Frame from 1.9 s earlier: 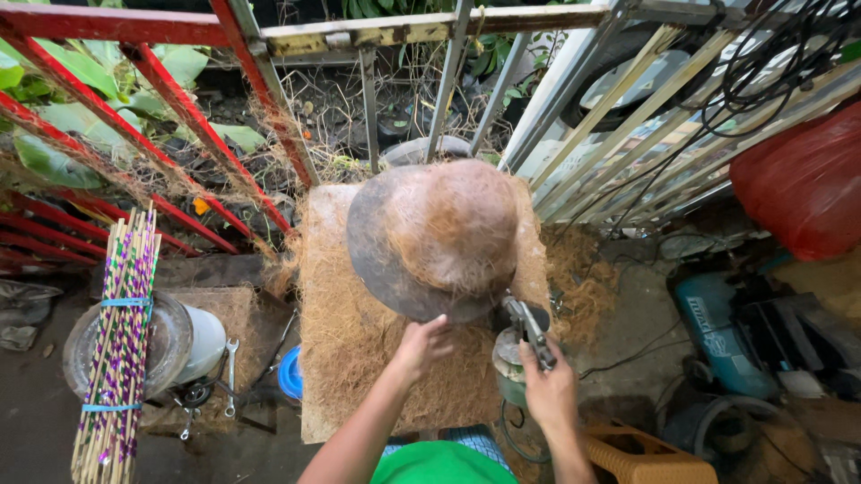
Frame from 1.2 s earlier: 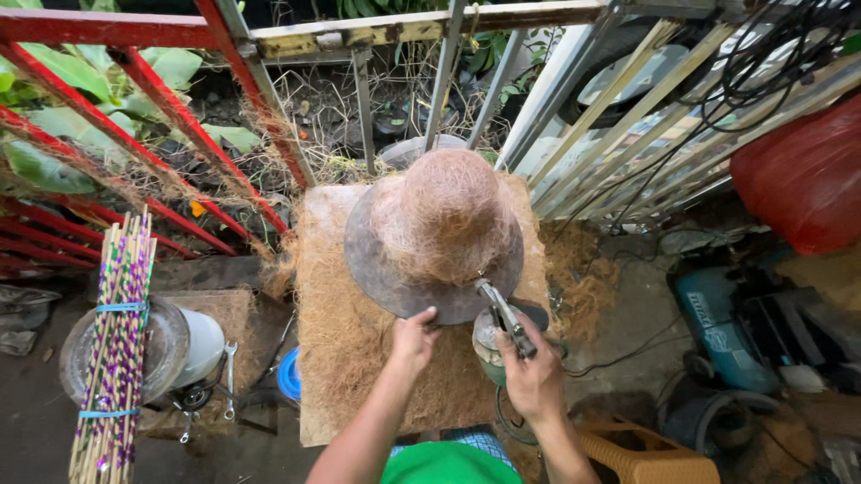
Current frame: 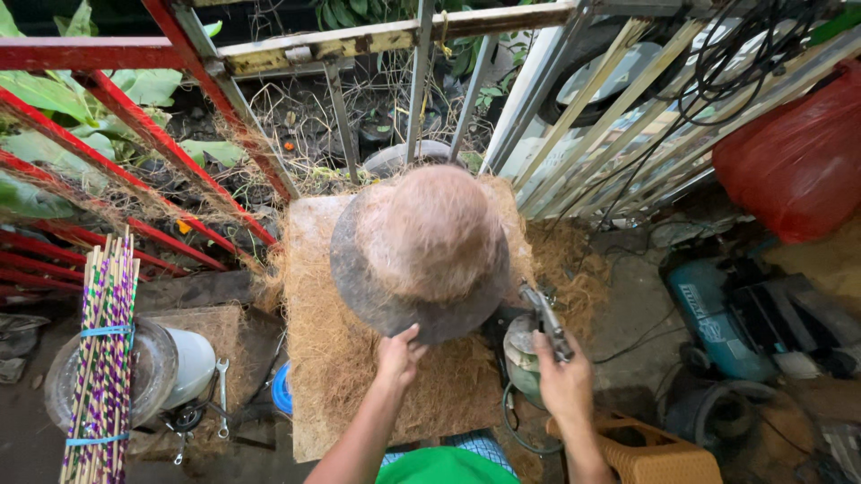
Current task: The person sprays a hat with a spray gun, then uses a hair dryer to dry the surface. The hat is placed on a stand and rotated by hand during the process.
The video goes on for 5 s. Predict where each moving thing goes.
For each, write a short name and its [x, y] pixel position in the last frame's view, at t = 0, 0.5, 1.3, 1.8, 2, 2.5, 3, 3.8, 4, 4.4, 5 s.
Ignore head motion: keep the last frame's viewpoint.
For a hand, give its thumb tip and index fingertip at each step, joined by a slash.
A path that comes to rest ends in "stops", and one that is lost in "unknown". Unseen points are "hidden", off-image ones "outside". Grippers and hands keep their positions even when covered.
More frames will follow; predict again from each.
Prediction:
coconut fiber hat on gray mold: [421, 254] [420, 264] [441, 243] [441, 243] [441, 243] [441, 243] [441, 243] [434, 254] [425, 260] [427, 253] [432, 246]
metal spray gun with cup: [534, 346] [525, 316] [600, 94] [572, 40] [568, 35] [571, 28] [583, 24] stops
black hair dryer: hidden hidden [521, 309] [521, 309] [521, 309] [521, 309] [521, 309] [521, 316] [511, 323] [512, 323] [548, 319]
left hand: [419, 326]/[412, 318] [384, 321]/[341, 316] [546, 106]/[549, 80] outside outside outside outside [403, 276]/[386, 277] [409, 282]/[402, 291] [416, 276]/[406, 281] [407, 247]/[382, 224]
right hand: [540, 336]/[540, 340] [549, 305]/[530, 308] [675, 14]/[662, 54] outside outside outside outside [507, 343]/[514, 336] [486, 351]/[502, 335] [499, 365]/[509, 349] [558, 354]/[535, 346]

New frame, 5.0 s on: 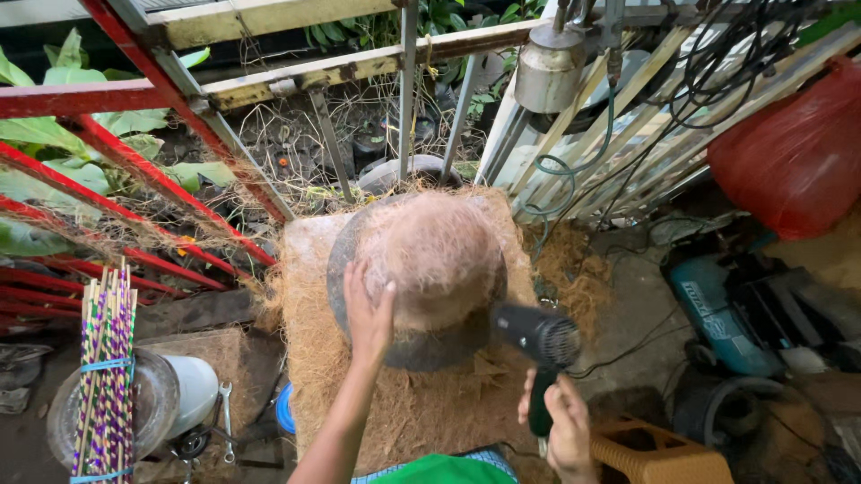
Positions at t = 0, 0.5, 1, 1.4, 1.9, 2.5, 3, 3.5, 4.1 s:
black hair dryer: [541, 347] [537, 326] [553, 301] [570, 295] [545, 290] [542, 285] [540, 306] [534, 317] [516, 319]
left hand: [392, 283]/[367, 257] [380, 404]/[364, 375] [431, 372]/[426, 371] [387, 360]/[372, 351] [418, 362]/[403, 366] [387, 359]/[380, 356] [402, 370]/[353, 356] [400, 369]/[352, 352] [390, 371]/[338, 359]
right hand: [553, 383]/[530, 372] [553, 375]/[531, 354] [550, 360]/[548, 345] [576, 344]/[567, 329] [556, 338]/[551, 328] [547, 338]/[550, 321] [546, 361]/[542, 350] [543, 370]/[538, 353] [532, 373]/[532, 342]

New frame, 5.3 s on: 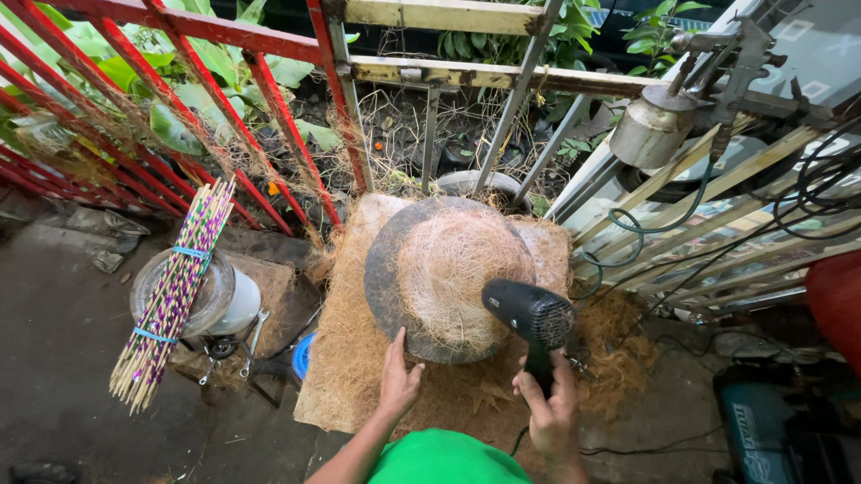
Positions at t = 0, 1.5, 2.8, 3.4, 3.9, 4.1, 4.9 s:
black hair dryer: [530, 320] [520, 322] [505, 335] [489, 353] [451, 375] [456, 373] [459, 371]
right hand: [526, 374]/[527, 362] [517, 374]/[521, 358] [509, 387]/[523, 361] [501, 400]/[512, 373] [479, 418]/[481, 388] [484, 414]/[487, 386] [485, 414]/[490, 383]

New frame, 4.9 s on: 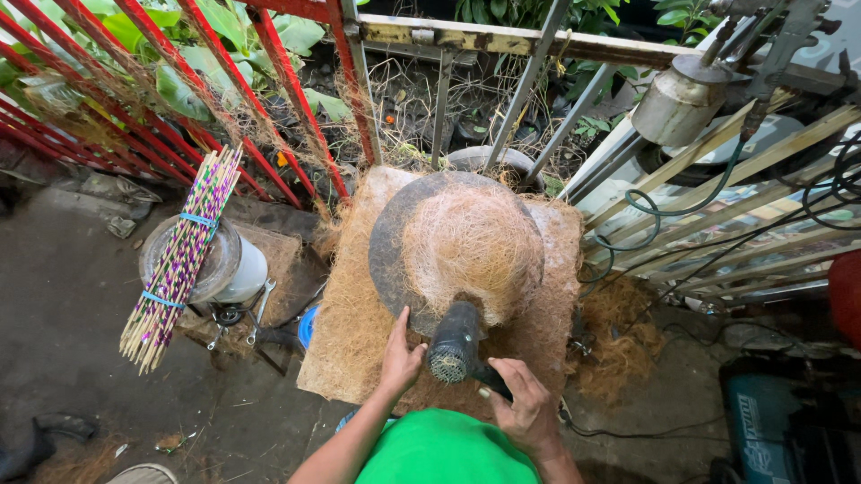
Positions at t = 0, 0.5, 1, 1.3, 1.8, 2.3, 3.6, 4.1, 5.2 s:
black hair dryer: [460, 347] [460, 347] [459, 350] [454, 352] [462, 345] [461, 346] [464, 352] [455, 356] [497, 338]
left hand: [423, 346]/[407, 307] [424, 347]/[407, 308] [424, 347]/[407, 308] [423, 347]/[407, 308] [431, 338]/[419, 298] [431, 339]/[418, 298] [410, 270]/[397, 264] [387, 240]/[390, 236] [394, 287]/[385, 278]
right hand: [484, 391]/[490, 361] [484, 391]/[490, 363] [486, 396]/[488, 365] [486, 398]/[485, 368] [482, 389]/[491, 363] [482, 391]/[489, 365] [465, 403]/[485, 379] [455, 407]/[473, 383] [482, 386]/[497, 376]

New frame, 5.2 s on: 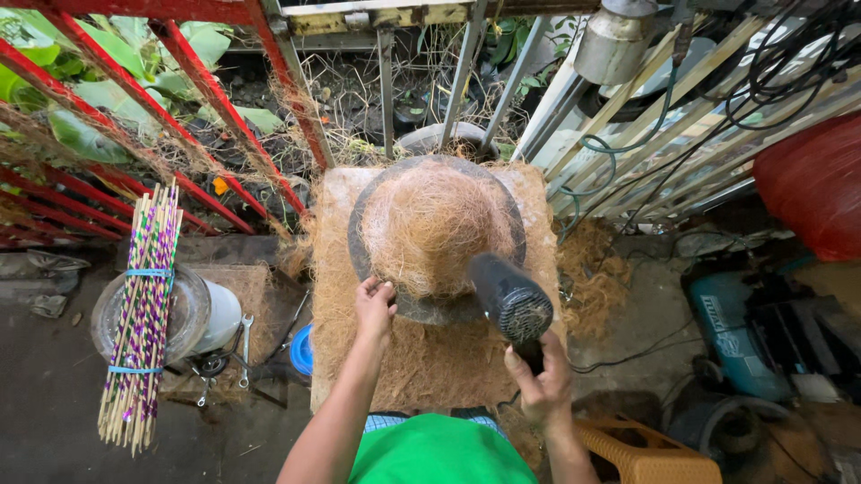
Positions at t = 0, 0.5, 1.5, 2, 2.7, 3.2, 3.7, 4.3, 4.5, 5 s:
black hair dryer: [513, 304] [490, 319] [512, 306] [506, 304] [496, 299] [459, 310] [435, 311] [475, 312] [494, 311] [460, 313]
right hand: [512, 353]/[521, 340] [495, 368]/[504, 346] [512, 357]/[516, 348] [505, 356]/[511, 351] [497, 350]/[503, 341] [466, 360]/[474, 337] [448, 358]/[457, 332] [481, 361]/[491, 339] [497, 359]/[510, 335] [470, 361]/[479, 334]

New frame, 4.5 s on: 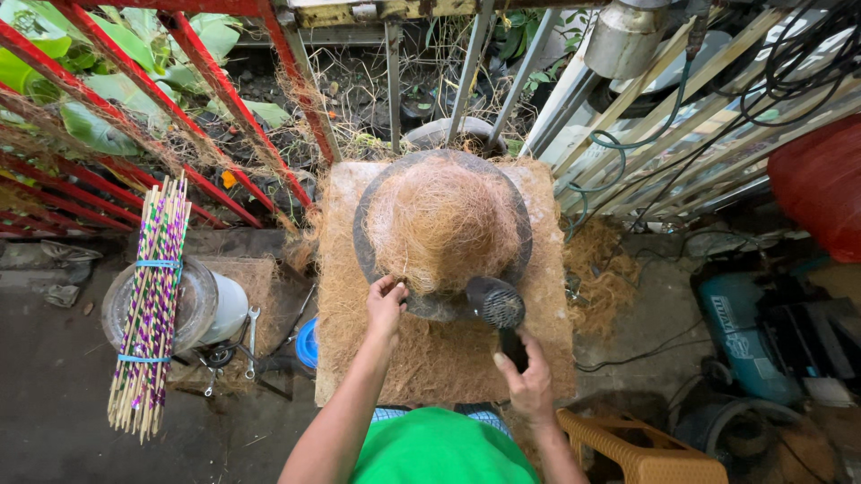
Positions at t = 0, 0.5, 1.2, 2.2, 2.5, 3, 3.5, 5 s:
black hair dryer: [498, 308] [463, 309] [447, 296] [438, 301] [446, 302] [441, 302] [487, 251] [508, 294]
left hand: [401, 284]/[393, 277] [407, 286]/[397, 275] [407, 286]/[399, 276] [405, 286]/[397, 275] [405, 285]/[397, 275] [404, 284]/[396, 275] [414, 292]/[386, 286] [423, 285]/[416, 288]
right hand: [500, 356]/[513, 332] [472, 357]/[482, 331] [458, 344]/[468, 317] [453, 347]/[462, 321] [459, 349]/[468, 323] [455, 348]/[463, 323] [486, 306]/[493, 289] [504, 342]/[509, 330]

